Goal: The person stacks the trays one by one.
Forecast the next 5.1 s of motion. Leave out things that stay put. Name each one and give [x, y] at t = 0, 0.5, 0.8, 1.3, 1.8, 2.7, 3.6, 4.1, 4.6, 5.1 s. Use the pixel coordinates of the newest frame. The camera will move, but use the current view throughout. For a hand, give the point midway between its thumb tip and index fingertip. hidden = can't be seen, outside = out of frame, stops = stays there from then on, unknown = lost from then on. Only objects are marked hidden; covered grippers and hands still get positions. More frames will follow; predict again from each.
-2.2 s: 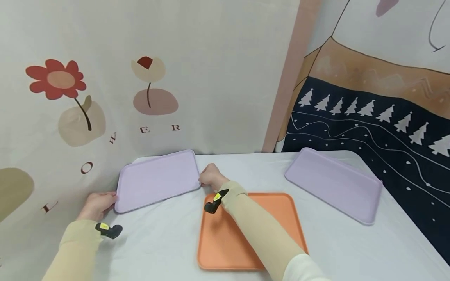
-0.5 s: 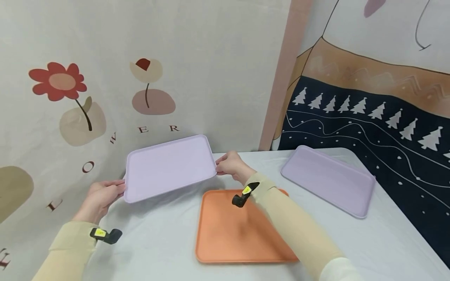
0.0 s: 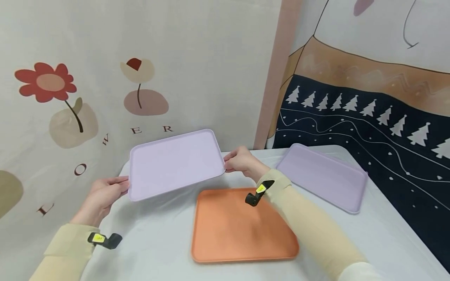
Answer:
lavender plastic tray: [176, 164] [186, 160] [193, 159] [204, 158] [212, 159] [226, 166] [236, 174] [240, 180] [242, 185] [245, 189]
left hand: [121, 182] [132, 178] [138, 176] [148, 173] [154, 174] [166, 178] [175, 185] [178, 189] [180, 193] [182, 197]
right hand: [216, 164] [229, 163] [237, 164] [249, 166] [259, 169] [275, 180] [287, 194] [291, 201] [293, 208] [297, 211]

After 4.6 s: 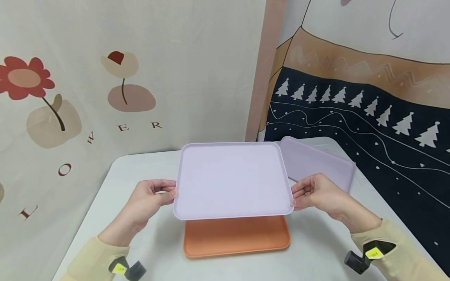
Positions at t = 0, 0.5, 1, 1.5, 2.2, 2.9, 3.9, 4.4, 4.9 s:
lavender plastic tray: [233, 180] [236, 183] [237, 189] [238, 197] [238, 203] [238, 207] [237, 213] stops
left hand: [170, 190] [173, 195] [175, 200] [176, 209] [177, 215] [177, 220] [177, 226] stops
right hand: [284, 200] [287, 204] [289, 210] [290, 216] [290, 223] [289, 226] [287, 230] stops

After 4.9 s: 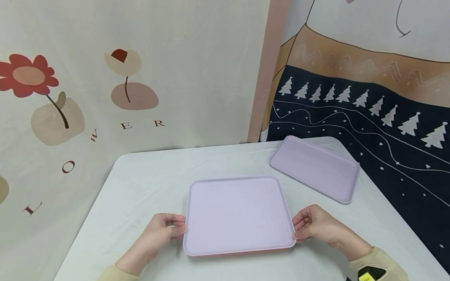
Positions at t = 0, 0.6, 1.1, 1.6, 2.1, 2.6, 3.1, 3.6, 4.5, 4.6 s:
left hand: [179, 228] [180, 228] [181, 227] [181, 225] [180, 227] [183, 206] [208, 169] [244, 154] [266, 154] [266, 154]
right hand: [289, 233] [287, 234] [286, 234] [285, 232] [285, 233] [292, 223] [315, 199] [342, 186] [348, 194] [347, 194]

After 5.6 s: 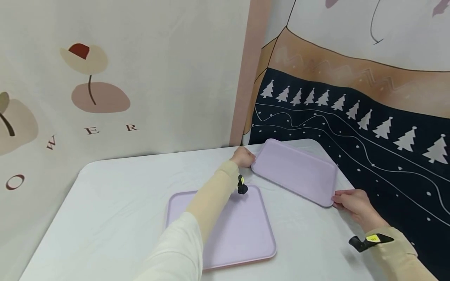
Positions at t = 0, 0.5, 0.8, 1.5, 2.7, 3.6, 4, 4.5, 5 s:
lavender plastic tray: [295, 172] [296, 168] [295, 166] [290, 160] [266, 159] [249, 159] [241, 161] [233, 168] [227, 174]
left hand: [248, 159] [247, 158] [244, 157] [236, 154] [205, 164] [186, 169] [175, 175] [168, 183] [161, 193]
right hand: [329, 197] [330, 195] [332, 192] [330, 187] [311, 178] [298, 174] [290, 174] [285, 179] [281, 184]

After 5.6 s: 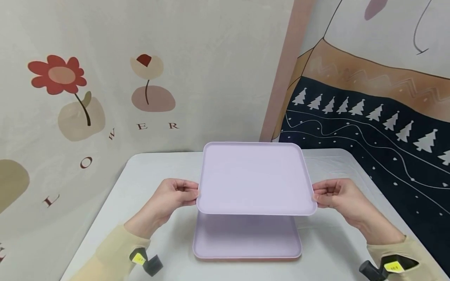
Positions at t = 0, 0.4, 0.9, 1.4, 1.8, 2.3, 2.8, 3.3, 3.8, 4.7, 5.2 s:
lavender plastic tray: [255, 177] [252, 186] [251, 191] [251, 197] [250, 201] [250, 204] [249, 207] [249, 210] [249, 212] stops
left hand: [193, 193] [190, 202] [188, 208] [188, 214] [187, 218] [187, 222] [188, 226] [188, 228] [188, 230] [188, 233] [189, 234]
right hand: [306, 194] [304, 203] [303, 208] [303, 213] [300, 218] [300, 221] [299, 224] [299, 228] [298, 229] [296, 232] [295, 233]

